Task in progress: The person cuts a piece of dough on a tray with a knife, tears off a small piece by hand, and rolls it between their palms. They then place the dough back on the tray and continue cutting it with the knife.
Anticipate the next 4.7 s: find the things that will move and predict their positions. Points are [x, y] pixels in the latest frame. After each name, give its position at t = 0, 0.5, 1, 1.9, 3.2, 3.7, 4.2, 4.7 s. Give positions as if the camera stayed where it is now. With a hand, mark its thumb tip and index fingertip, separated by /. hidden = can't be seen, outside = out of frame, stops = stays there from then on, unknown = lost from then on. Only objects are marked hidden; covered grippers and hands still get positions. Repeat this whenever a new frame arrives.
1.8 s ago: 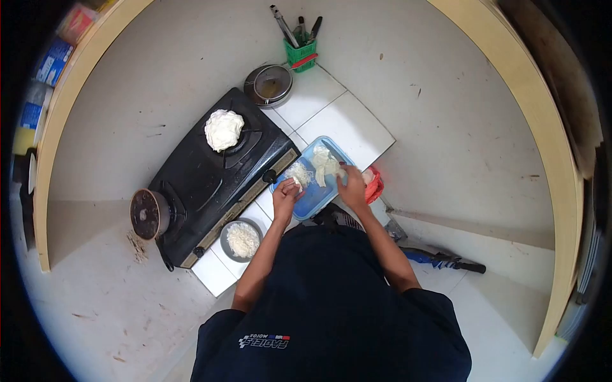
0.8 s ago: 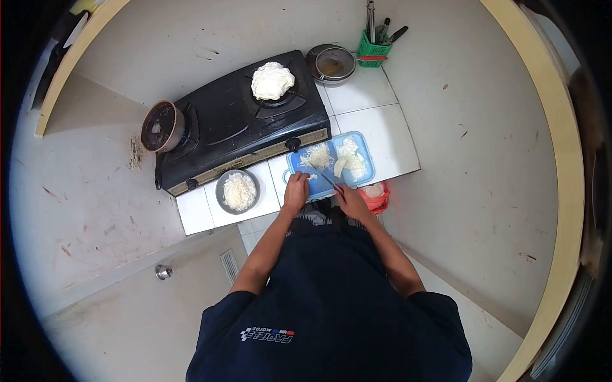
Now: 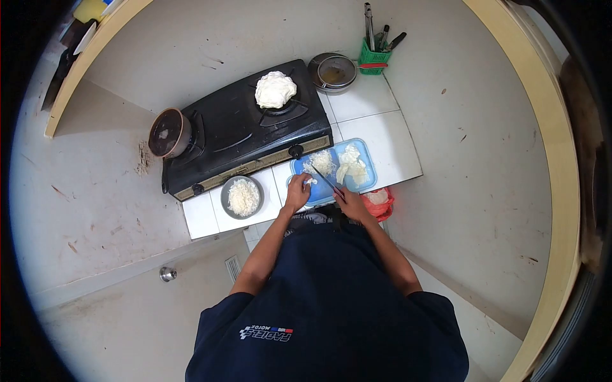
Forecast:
kitchen knife with reddish handle: [328, 181] [328, 157] [324, 163] [324, 187] stops
left hand: [308, 186]/[310, 177] [318, 187]/[319, 181] [316, 192]/[317, 187] [305, 185]/[307, 179] stops
right hand: [334, 195]/[340, 195] [326, 181]/[326, 175] [324, 180]/[326, 180] [332, 198]/[339, 197] stops

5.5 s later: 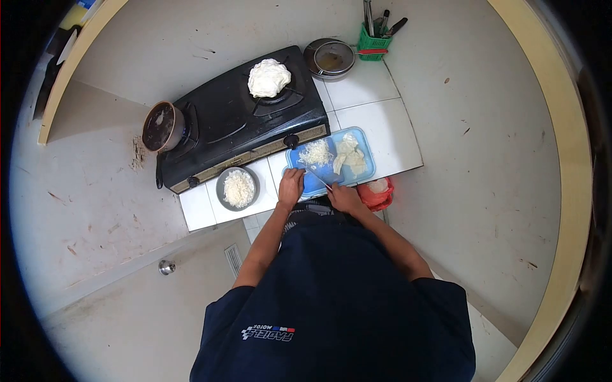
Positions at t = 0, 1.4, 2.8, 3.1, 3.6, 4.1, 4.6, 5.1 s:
right hand: [328, 192]/[335, 187] [329, 192]/[336, 190] [321, 193]/[328, 191] [325, 194]/[332, 191] [323, 194]/[331, 192] [317, 192]/[325, 190] [322, 195]/[330, 194] [322, 201]/[330, 200]

